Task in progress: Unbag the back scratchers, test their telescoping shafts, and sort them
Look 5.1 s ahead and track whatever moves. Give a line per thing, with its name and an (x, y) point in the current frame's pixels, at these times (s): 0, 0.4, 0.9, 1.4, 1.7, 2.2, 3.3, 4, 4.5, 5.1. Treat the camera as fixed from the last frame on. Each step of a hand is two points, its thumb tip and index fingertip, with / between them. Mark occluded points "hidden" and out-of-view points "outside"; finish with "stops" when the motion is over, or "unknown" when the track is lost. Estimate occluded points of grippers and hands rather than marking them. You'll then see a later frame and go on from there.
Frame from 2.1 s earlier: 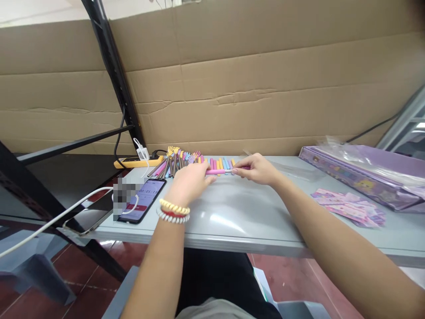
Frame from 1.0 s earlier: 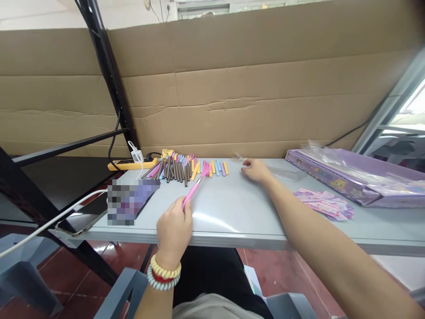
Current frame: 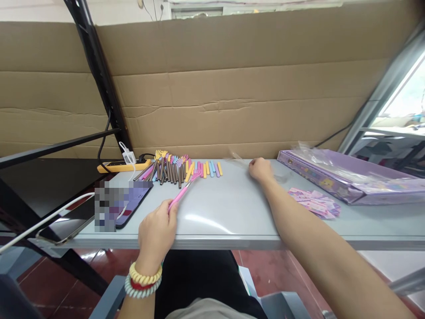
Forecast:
pink telescoping back scratcher: (184, 191) (184, 190) (185, 189) (183, 188) (185, 182) (192, 142) (225, 160) (202, 180) (196, 187) (196, 190)
clear plastic sleeve bag: (256, 168) (226, 153) (230, 169) (230, 175) (236, 184) (221, 177) (223, 200) (220, 200) (221, 191) (216, 189)
left hand: (173, 204)/(174, 206) (172, 205)/(173, 206) (172, 206)/(173, 207) (171, 205)/(172, 206) (171, 202)/(171, 212) (199, 154)/(200, 159) (230, 222)/(220, 200) (219, 216)/(213, 212) (218, 223)/(217, 218) (219, 223)/(219, 213)
right hand: (252, 166)/(249, 166) (230, 154)/(231, 155) (228, 155)/(234, 151) (228, 167)/(229, 163) (230, 178)/(229, 173) (232, 168)/(224, 161) (219, 164)/(226, 171) (217, 209)/(215, 191) (211, 207)/(210, 196) (214, 208)/(212, 200)

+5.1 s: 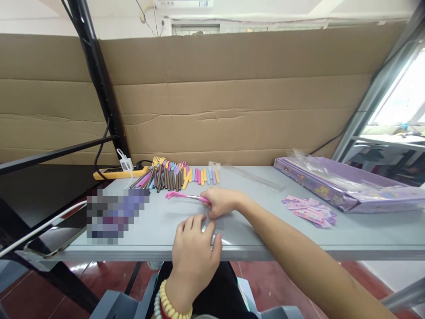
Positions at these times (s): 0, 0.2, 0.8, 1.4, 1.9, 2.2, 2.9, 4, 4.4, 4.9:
pink telescoping back scratcher: (194, 198) (190, 200) (191, 193) (189, 195) (190, 194) (188, 193) (186, 189) (222, 176) (231, 172) (234, 172)
clear plastic sleeve bag: (214, 197) (208, 192) (199, 195) (193, 195) (195, 193) (190, 189) (156, 169) (154, 134) (180, 147) (180, 145)
left hand: (217, 232)/(216, 222) (217, 232)/(217, 220) (216, 232)/(215, 221) (217, 231)/(215, 222) (216, 230)/(214, 222) (216, 227)/(214, 220) (197, 201)/(187, 192) (195, 170)/(185, 155) (211, 167)/(204, 156) (212, 171)/(205, 160)
right hand: (212, 216)/(209, 208) (209, 214)/(207, 208) (210, 202)/(207, 200) (209, 203)/(206, 201) (211, 206)/(205, 200) (208, 199)/(203, 198) (201, 192)/(201, 195) (225, 179)/(233, 185) (231, 174)/(240, 180) (234, 174)/(244, 181)

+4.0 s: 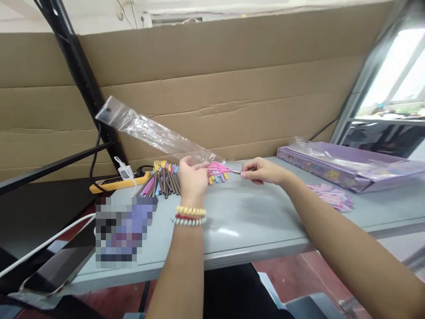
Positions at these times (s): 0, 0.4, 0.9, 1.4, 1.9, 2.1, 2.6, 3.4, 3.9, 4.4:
pink telescoping back scratcher: (234, 172) (241, 166) (245, 166) (242, 165) (240, 167) (238, 166) (240, 187) (232, 213) (230, 211) (234, 182)
clear plastic sleeve bag: (158, 136) (185, 147) (185, 145) (189, 148) (191, 164) (190, 167) (192, 185) (158, 194) (193, 188) (226, 174)
left hand: (207, 169)/(193, 155) (220, 164)/(211, 154) (222, 168)/(213, 157) (225, 166)/(215, 157) (225, 164)/(216, 158) (227, 163)/(221, 160) (224, 184)/(219, 186) (217, 194)/(215, 197) (236, 197)/(233, 204) (271, 200)/(266, 208)
right hand: (239, 175)/(247, 180) (242, 169)/(252, 174) (246, 169)/(256, 174) (243, 169)/(253, 175) (241, 170)/(252, 176) (240, 169)/(250, 175) (249, 193)/(261, 200) (249, 225)/(246, 222) (258, 239)/(249, 208) (265, 215)/(269, 198)

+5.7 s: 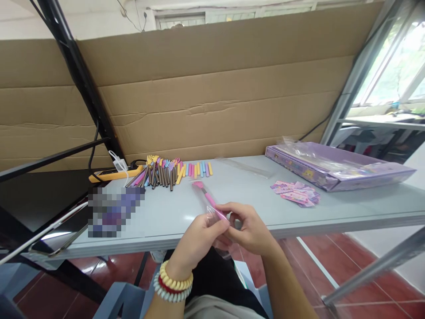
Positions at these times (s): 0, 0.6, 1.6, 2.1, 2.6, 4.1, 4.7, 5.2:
pink telescoping back scratcher: (211, 202) (200, 163) (181, 160) (191, 157) (199, 159) (209, 174) stops
clear plastic sleeve bag: (207, 198) (198, 160) (178, 158) (188, 149) (197, 152) (210, 170) stops
left hand: (232, 220)/(233, 228) (205, 159)/(202, 163) (194, 165)/(189, 164) (204, 167)/(198, 163) (209, 169)/(207, 164) (205, 185)/(205, 183) (212, 186)/(205, 184) unknown
right hand: (222, 225)/(213, 212) (206, 182)/(199, 174) (206, 190)/(200, 180) (205, 176)/(205, 177) (205, 175)/(210, 176) (204, 185)/(217, 191) (205, 188)/(216, 189) (208, 186)/(214, 189)

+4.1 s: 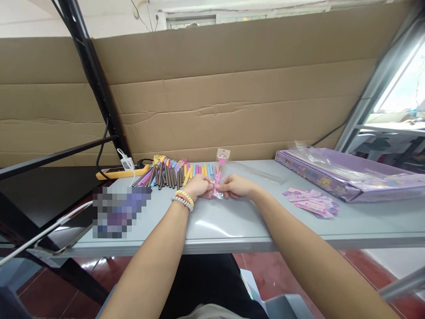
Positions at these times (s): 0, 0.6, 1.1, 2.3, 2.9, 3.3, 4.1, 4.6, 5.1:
pink telescoping back scratcher: (218, 176) (219, 180) (219, 180) (175, 192) (156, 215) (156, 213) (164, 206) (180, 199) (179, 195)
clear plastic sleeve bag: (219, 173) (220, 177) (220, 176) (176, 186) (156, 209) (157, 207) (166, 201) (182, 195) (182, 189)
right hand: (213, 188)/(227, 195) (214, 191)/(225, 193) (217, 189)/(224, 192) (200, 190)/(197, 187) unknown

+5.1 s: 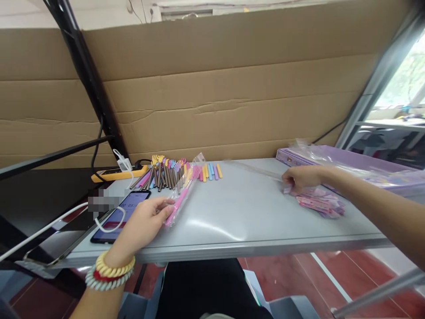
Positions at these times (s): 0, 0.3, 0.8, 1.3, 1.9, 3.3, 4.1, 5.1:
pink telescoping back scratcher: (181, 198) (179, 209) (187, 212) (188, 212) (189, 218) (202, 174) (207, 177) (206, 174)
clear plastic sleeve bag: (184, 191) (181, 203) (189, 206) (190, 206) (191, 212) (207, 172) (211, 174) (212, 172)
small purple label card: (288, 188) (235, 164) (212, 170) (222, 163) (223, 167) (258, 153) (243, 161) (241, 163)
left hand: (177, 207)/(179, 205) (175, 222)/(177, 218) (180, 224)/(185, 224) (179, 225)/(186, 223) (178, 230)/(184, 232) (186, 173)/(190, 175) (190, 175)/(193, 177) (187, 173)/(191, 174)
right hand: (289, 188)/(292, 179) (236, 171)/(237, 171) (208, 174)/(212, 177) (216, 163)/(223, 164) (217, 170)/(218, 169) (254, 150)/(254, 149) (241, 161)/(242, 163) (239, 165)/(246, 163)

